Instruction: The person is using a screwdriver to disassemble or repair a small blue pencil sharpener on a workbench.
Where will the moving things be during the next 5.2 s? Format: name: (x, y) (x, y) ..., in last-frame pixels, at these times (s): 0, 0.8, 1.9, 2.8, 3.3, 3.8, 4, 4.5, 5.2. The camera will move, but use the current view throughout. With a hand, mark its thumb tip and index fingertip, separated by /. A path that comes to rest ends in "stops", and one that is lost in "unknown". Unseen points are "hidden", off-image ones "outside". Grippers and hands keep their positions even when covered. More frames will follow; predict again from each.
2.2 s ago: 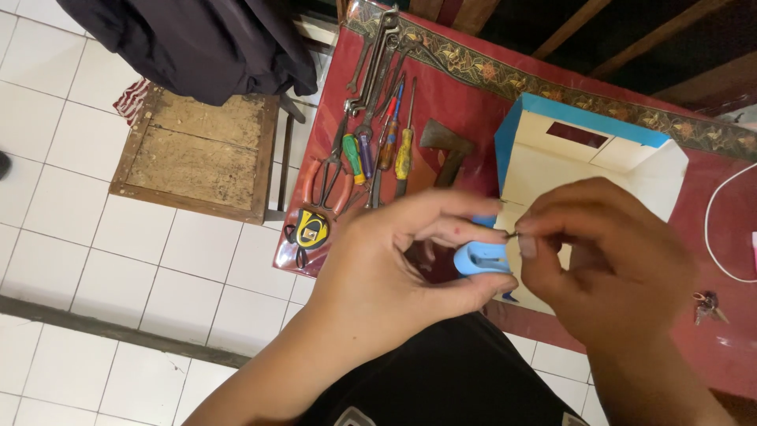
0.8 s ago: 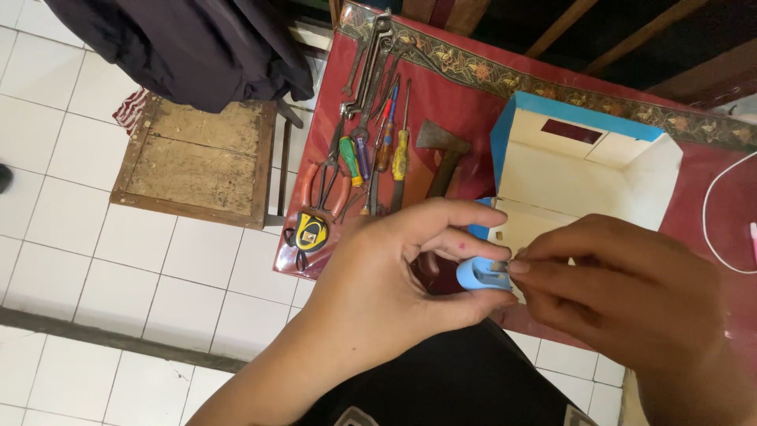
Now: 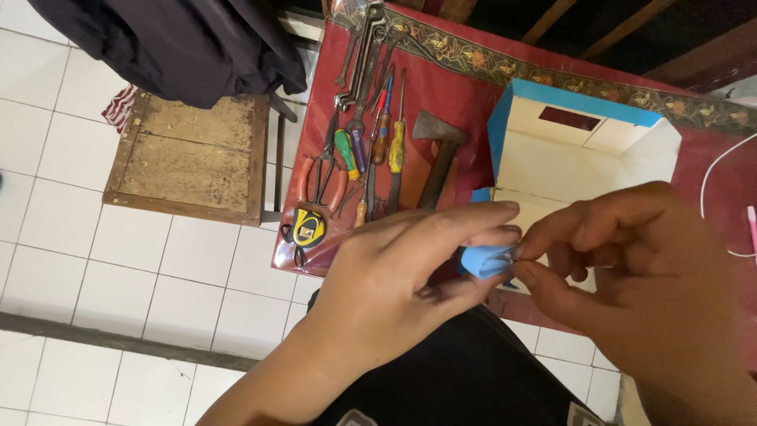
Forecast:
small blue pencil sharpener: (486, 262) (469, 265) (476, 272) (493, 280) (496, 284) (505, 289) (502, 289) (501, 293) (510, 306)
orange-handled screwdriver: hidden hidden (584, 308) (564, 326) (565, 339) (570, 344) (571, 342) (581, 345) hidden
tiny metal screw: hidden (497, 254) (494, 261) (492, 276) (487, 283) (503, 283) hidden hidden hidden
left hand: (497, 279)/(496, 216) (486, 280)/(485, 217) (499, 300)/(479, 220) (503, 307)/(497, 226) (505, 309)/(496, 252) (510, 313)/(504, 255) (512, 314)/(507, 253) (507, 317)/(500, 258) (522, 328)/(513, 275)
right hand: (533, 280)/(590, 231) (515, 270)/(572, 228) (512, 271)/(502, 248) (506, 277)/(496, 268) (502, 285)/(493, 279) (516, 286)/(505, 271) (511, 290)/(504, 271) (510, 292)/(504, 275) (538, 310)/(535, 279)

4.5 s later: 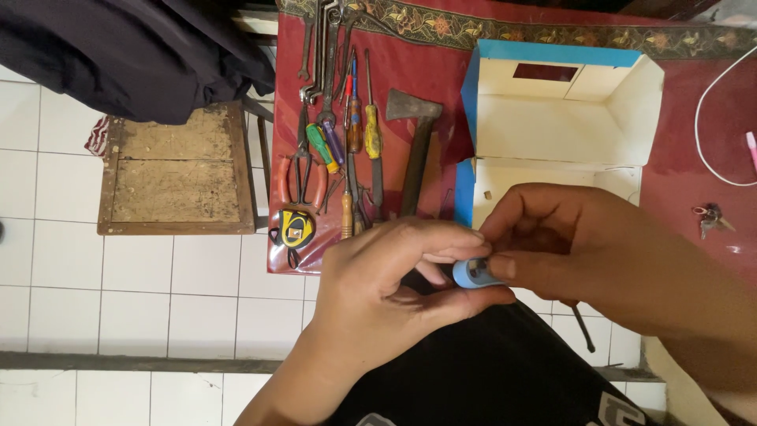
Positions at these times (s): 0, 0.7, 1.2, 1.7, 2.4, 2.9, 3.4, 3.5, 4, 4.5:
small blue pencil sharpener: (478, 273) (487, 286) (478, 281) (479, 281) (482, 286) (484, 288) (478, 284) (482, 291) (491, 310) (492, 302)
orange-handled screwdriver: (575, 310) hidden hidden hidden hidden hidden (597, 298) (599, 302) (629, 258) (670, 199)
tiny metal screw: hidden hidden hidden hidden (498, 266) hidden hidden hidden (497, 307) (519, 280)
left hand: (489, 296)/(471, 238) (503, 307)/(483, 254) (500, 308)/(467, 245) (502, 303)/(467, 236) (502, 309)/(466, 245) (508, 310)/(474, 250) (502, 305)/(469, 246) (504, 312)/(472, 249) (503, 339)/(471, 256) (511, 330)/(493, 252)
right hand: (498, 266)/(491, 250) (526, 281)/(521, 249) (518, 274)/(521, 242) (512, 278)/(518, 247) (520, 278)/(519, 253) (528, 275)/(541, 243) (506, 270)/(497, 246) (513, 278)/(507, 251) (594, 296)/(577, 270) (560, 344)/(519, 304)

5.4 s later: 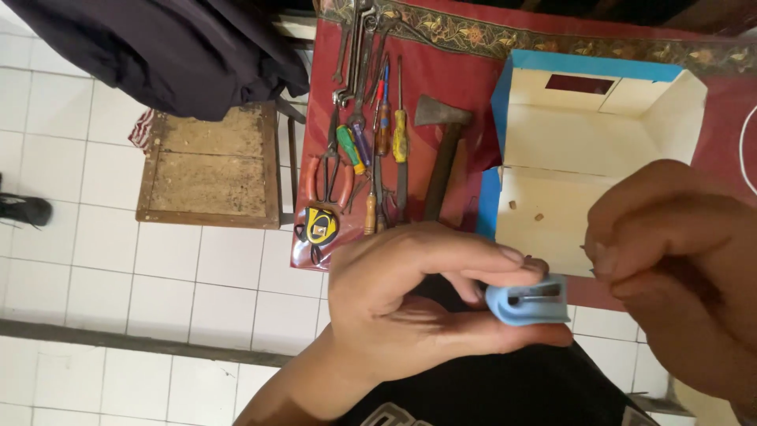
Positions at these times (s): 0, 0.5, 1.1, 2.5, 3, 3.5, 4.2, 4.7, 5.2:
small blue pencil sharpener: (526, 301) (534, 297) (546, 293) (542, 252) (550, 266) (544, 261) (538, 248) (535, 244) (525, 272)
orange-handled screwdriver: hidden hidden hidden (612, 289) (624, 273) (619, 276) (612, 281) (629, 296) (645, 311)
tiny metal screw: (584, 247) hidden hidden hidden (620, 233) hidden hidden hidden hidden
left hand: (545, 328)/(513, 250) (550, 329)/(520, 259) (570, 323)/(542, 253) (563, 274)/(517, 210) (579, 287)/(531, 223) (582, 280)/(534, 235) (559, 253)/(531, 223) (549, 255)/(525, 226) (558, 289)/(538, 242)
right hand: (617, 272)/(614, 263) (592, 285)/(594, 283) (578, 295)/(584, 270) (613, 222)/(601, 202) (636, 237)/(638, 210) (607, 261)/(584, 247) (598, 239)/(581, 233) (584, 239)/(579, 234) (576, 248)/(568, 232)

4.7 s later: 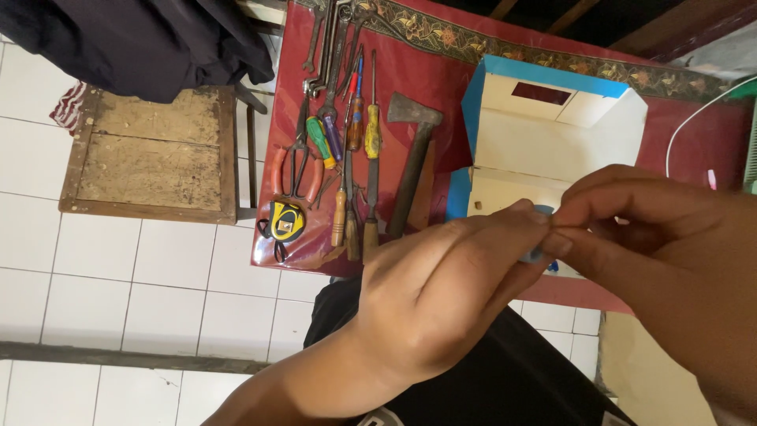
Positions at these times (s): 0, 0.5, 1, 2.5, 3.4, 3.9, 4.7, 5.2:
small blue pencil sharpener: (537, 237) (521, 265) (537, 268) (503, 233) (542, 243) (522, 233) (515, 229) (525, 235)
orange-handled screwdriver: (599, 289) (611, 303) (588, 314) (629, 187) outside (739, 190) (695, 204) (756, 206)
tiny metal screw: hidden hidden hidden (511, 233) (551, 243) (531, 230) (523, 224) (534, 234)
left hand: (547, 248)/(532, 218) (550, 282)/(537, 235) (563, 297)/(537, 231) (484, 249)/(502, 213) (533, 269)/(542, 226) (516, 252)/(530, 204) (508, 248)/(522, 204) (512, 256)/(529, 202)
right hand: (563, 235)/(558, 230) (551, 244)/(542, 230) (539, 256)/(536, 245) (695, 150)/(604, 168) (690, 209)/(678, 208) (629, 204)/(620, 211) (584, 209)/(595, 201) (642, 217)/(634, 211)

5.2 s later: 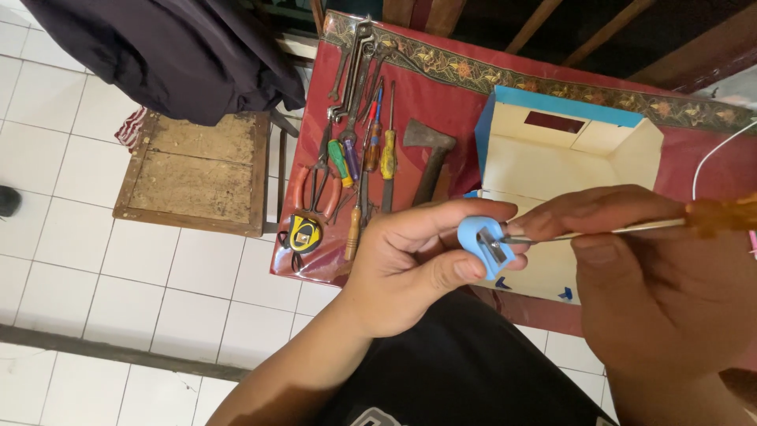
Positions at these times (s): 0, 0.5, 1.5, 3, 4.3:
small blue pencil sharpener: (486, 245) (484, 241) (478, 227) (459, 214) (476, 217)
orange-handled screwdriver: (680, 221) (674, 219) (649, 193) (523, 290) (599, 207)
tiny metal screw: (494, 244) (492, 240) (485, 227) (466, 214) hidden
left hand: (472, 262)/(493, 216) (474, 258)/(491, 213) (471, 243)/(489, 198) (443, 221)/(467, 191) (479, 230)/(486, 182)
right hand: (586, 230)/(578, 225) (578, 226)/(569, 229) (568, 202)/(560, 195) (505, 248)/(477, 213) (537, 230)/(504, 215)

